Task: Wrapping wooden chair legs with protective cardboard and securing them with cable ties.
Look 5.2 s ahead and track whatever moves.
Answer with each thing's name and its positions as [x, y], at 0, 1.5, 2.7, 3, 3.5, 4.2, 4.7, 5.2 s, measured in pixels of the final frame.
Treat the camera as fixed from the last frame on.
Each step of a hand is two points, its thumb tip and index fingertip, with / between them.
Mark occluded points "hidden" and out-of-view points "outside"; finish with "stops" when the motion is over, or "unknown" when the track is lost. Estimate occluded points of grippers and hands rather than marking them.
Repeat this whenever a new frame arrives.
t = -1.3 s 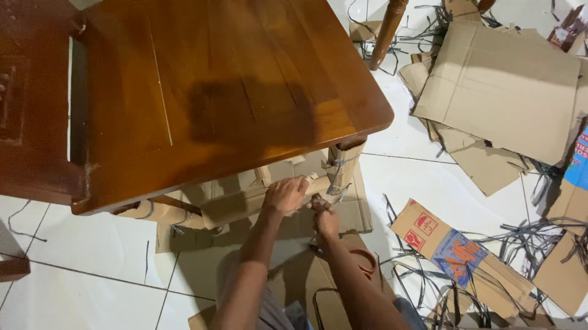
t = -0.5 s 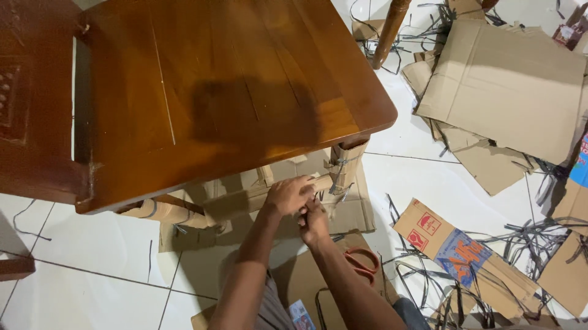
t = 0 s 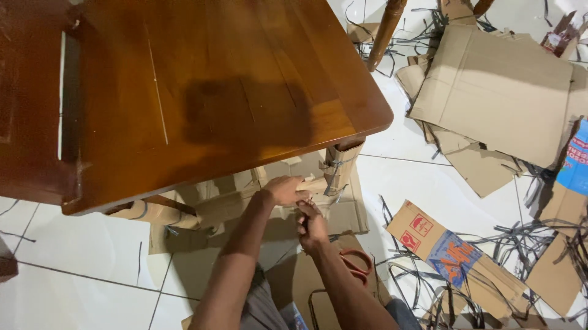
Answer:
short black plastic tie: [307, 203] [315, 214] [312, 188] [312, 187] [310, 187] [307, 180] stops
left hand: [309, 194]/[301, 188] [302, 197]/[299, 188] [298, 198]/[299, 178] [300, 200]/[301, 180] [304, 198]/[299, 186] [300, 187]/[298, 177] [301, 178]/[297, 184] [301, 179]/[301, 180]
right hand: [298, 203]/[301, 203] [315, 222]/[317, 217] [313, 183]/[315, 191] [312, 181]/[314, 191] [313, 183]/[316, 195] [308, 180]/[306, 188] [306, 186]/[305, 202] [312, 199]/[309, 204]

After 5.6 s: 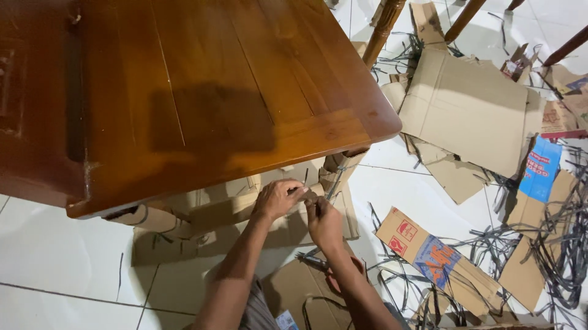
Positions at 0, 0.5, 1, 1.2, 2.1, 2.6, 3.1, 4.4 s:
right hand: [309, 199]/[310, 209] [300, 165]/[300, 170] [335, 198]/[321, 203] [306, 208]/[308, 200] [310, 203]/[306, 211] [311, 216]/[309, 210] [316, 209]/[309, 210] [307, 200]/[316, 200]

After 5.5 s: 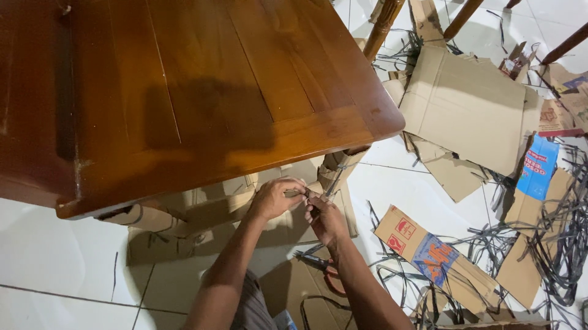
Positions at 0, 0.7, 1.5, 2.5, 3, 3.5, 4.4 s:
left hand: [303, 196]/[304, 193] [295, 183]/[292, 181] [294, 178]/[294, 177] [295, 180]/[296, 178] [297, 180]/[297, 178] [301, 188]/[293, 173] [303, 191]/[299, 181]
right hand: [309, 197]/[311, 199] [307, 204]/[309, 215] [308, 211]/[307, 219] [306, 203]/[304, 206] [308, 204]/[304, 205] [305, 203]/[305, 208] [314, 203]/[318, 205]

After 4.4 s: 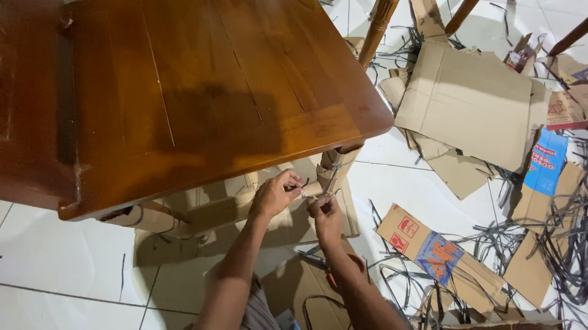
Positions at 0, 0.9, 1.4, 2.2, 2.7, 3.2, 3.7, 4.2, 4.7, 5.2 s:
right hand: [314, 203]/[318, 205] [317, 215]/[311, 219] [303, 203]/[305, 199] [306, 202]/[301, 198] [310, 190]/[310, 191] [306, 199]/[306, 200] [304, 193]/[304, 198] [306, 191]/[306, 197] [304, 190]/[306, 196] [308, 205]/[309, 212]

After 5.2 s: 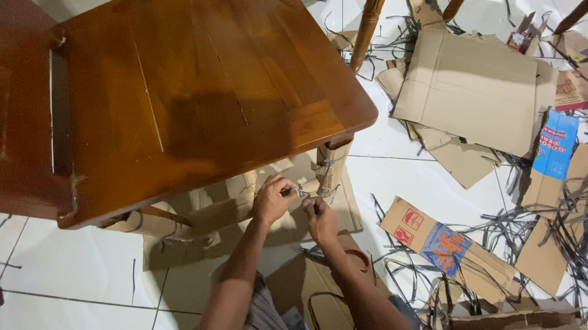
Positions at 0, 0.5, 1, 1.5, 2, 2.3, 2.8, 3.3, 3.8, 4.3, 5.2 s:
short black plastic tie: hidden hidden hidden hidden hidden hidden hidden hidden [388, 243] [324, 243] [285, 256]
left hand: [294, 189]/[293, 187] [292, 188]/[291, 187] [288, 200]/[291, 187] [250, 218]/[235, 199] [248, 217]/[239, 207] [248, 216]/[238, 208] [248, 217]/[238, 204] [244, 216]/[234, 208] [248, 210]/[234, 196] [306, 240]/[307, 236] [260, 233]/[257, 224]
right hand: [306, 203]/[308, 210] [306, 208]/[304, 215] [301, 259]/[305, 263] [299, 258]/[302, 258] [299, 260]/[304, 260] [301, 264]/[303, 261] [304, 266]/[308, 265] [368, 247]/[375, 245] [383, 258]/[385, 244] [321, 265]/[316, 243] [290, 244]/[289, 253]

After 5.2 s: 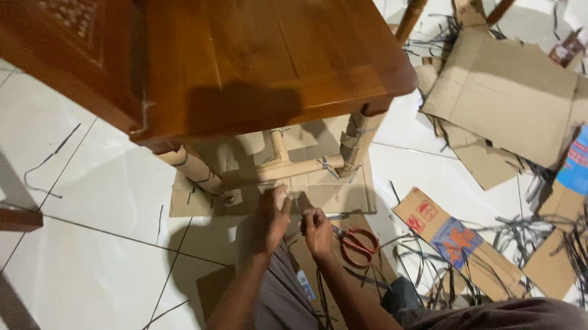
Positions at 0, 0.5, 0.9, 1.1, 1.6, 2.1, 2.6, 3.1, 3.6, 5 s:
short black plastic tie: [303, 220] [293, 216] [289, 206] [283, 198] [273, 182] [261, 174] [259, 173] [262, 170] [261, 167] [265, 165]
left hand: [285, 193]/[283, 185] [265, 183]/[263, 171] [265, 185]/[263, 166] [265, 183]/[263, 168] [263, 183]/[262, 169] [266, 183]/[258, 171] [261, 180]/[260, 169] [257, 165]/[259, 166] [262, 170]/[261, 168] [263, 172]/[263, 167]
right hand: [310, 210]/[308, 218] [298, 216]/[297, 222] [286, 206]/[284, 203] [285, 201]/[285, 200] [274, 179]/[273, 184] [263, 171]/[270, 183] [263, 173]/[271, 185] [268, 179]/[267, 190] [259, 175]/[260, 174] [268, 166]/[270, 167]

